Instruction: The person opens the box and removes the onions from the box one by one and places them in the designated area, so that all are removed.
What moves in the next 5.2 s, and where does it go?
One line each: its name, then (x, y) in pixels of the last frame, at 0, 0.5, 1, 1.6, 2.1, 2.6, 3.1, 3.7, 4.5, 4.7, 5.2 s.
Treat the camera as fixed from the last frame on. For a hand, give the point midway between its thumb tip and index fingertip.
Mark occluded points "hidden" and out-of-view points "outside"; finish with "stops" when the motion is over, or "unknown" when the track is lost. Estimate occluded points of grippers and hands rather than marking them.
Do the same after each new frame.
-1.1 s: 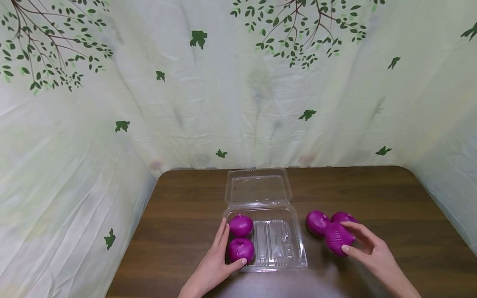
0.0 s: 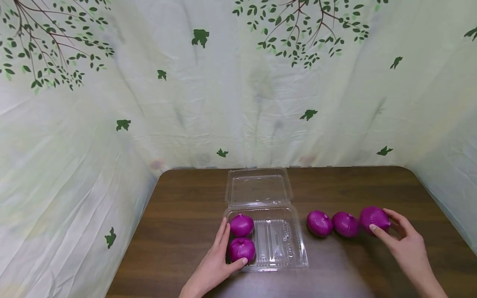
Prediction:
right hand: (370, 216) (372, 219) (367, 219) (369, 218) (341, 218) (307, 230) (280, 236) (252, 246) (236, 250) stops

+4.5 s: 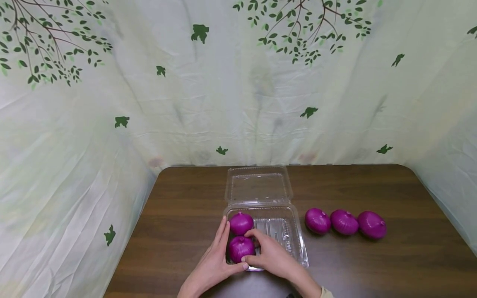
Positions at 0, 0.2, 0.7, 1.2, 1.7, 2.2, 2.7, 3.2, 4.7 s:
purple onion: (241, 249) (242, 249) (245, 248) (249, 246) (258, 243) (264, 245) (282, 244) (302, 239) (361, 232)
right hand: (235, 248) (236, 249) (237, 248) (242, 246) (251, 243) (258, 246) (277, 245) (296, 242) (356, 231)

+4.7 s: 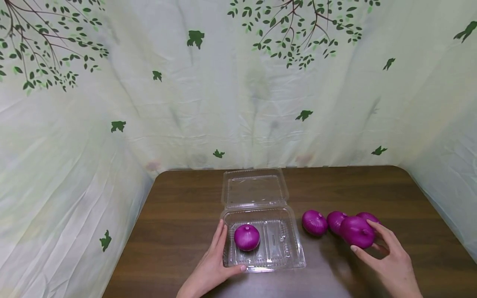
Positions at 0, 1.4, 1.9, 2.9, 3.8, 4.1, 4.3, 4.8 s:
purple onion: (357, 233) (387, 222) (399, 221) (379, 208) (379, 208) (376, 206) (377, 205) (387, 207)
right hand: (352, 232) (384, 221) (397, 220) (393, 223) (381, 205) (371, 201) (370, 202) (381, 203)

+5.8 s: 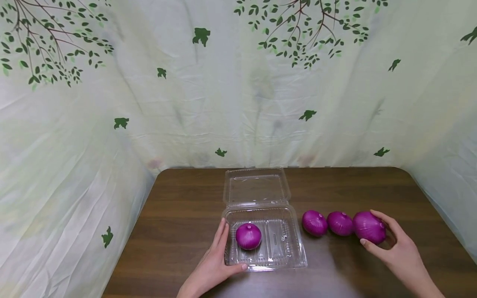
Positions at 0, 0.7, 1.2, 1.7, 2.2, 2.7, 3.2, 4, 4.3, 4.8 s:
purple onion: (369, 228) (337, 250) (327, 255) (324, 252) stops
right hand: (358, 224) (326, 249) (316, 254) (315, 252) (315, 249) (309, 239) (279, 243) (250, 240) (242, 235) (238, 237)

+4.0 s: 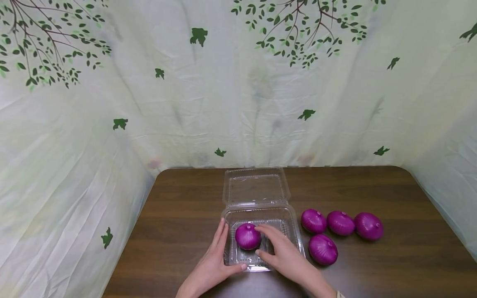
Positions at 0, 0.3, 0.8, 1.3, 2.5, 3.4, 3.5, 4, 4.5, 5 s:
purple onion: (247, 237) (248, 237) (247, 239) (254, 239) (284, 233) (318, 240) (321, 240) (334, 243) (353, 247) (357, 250)
right hand: (249, 240) (242, 235) (237, 237) (244, 238) (274, 235) (310, 239) (313, 238) (326, 242) (342, 247) (344, 249)

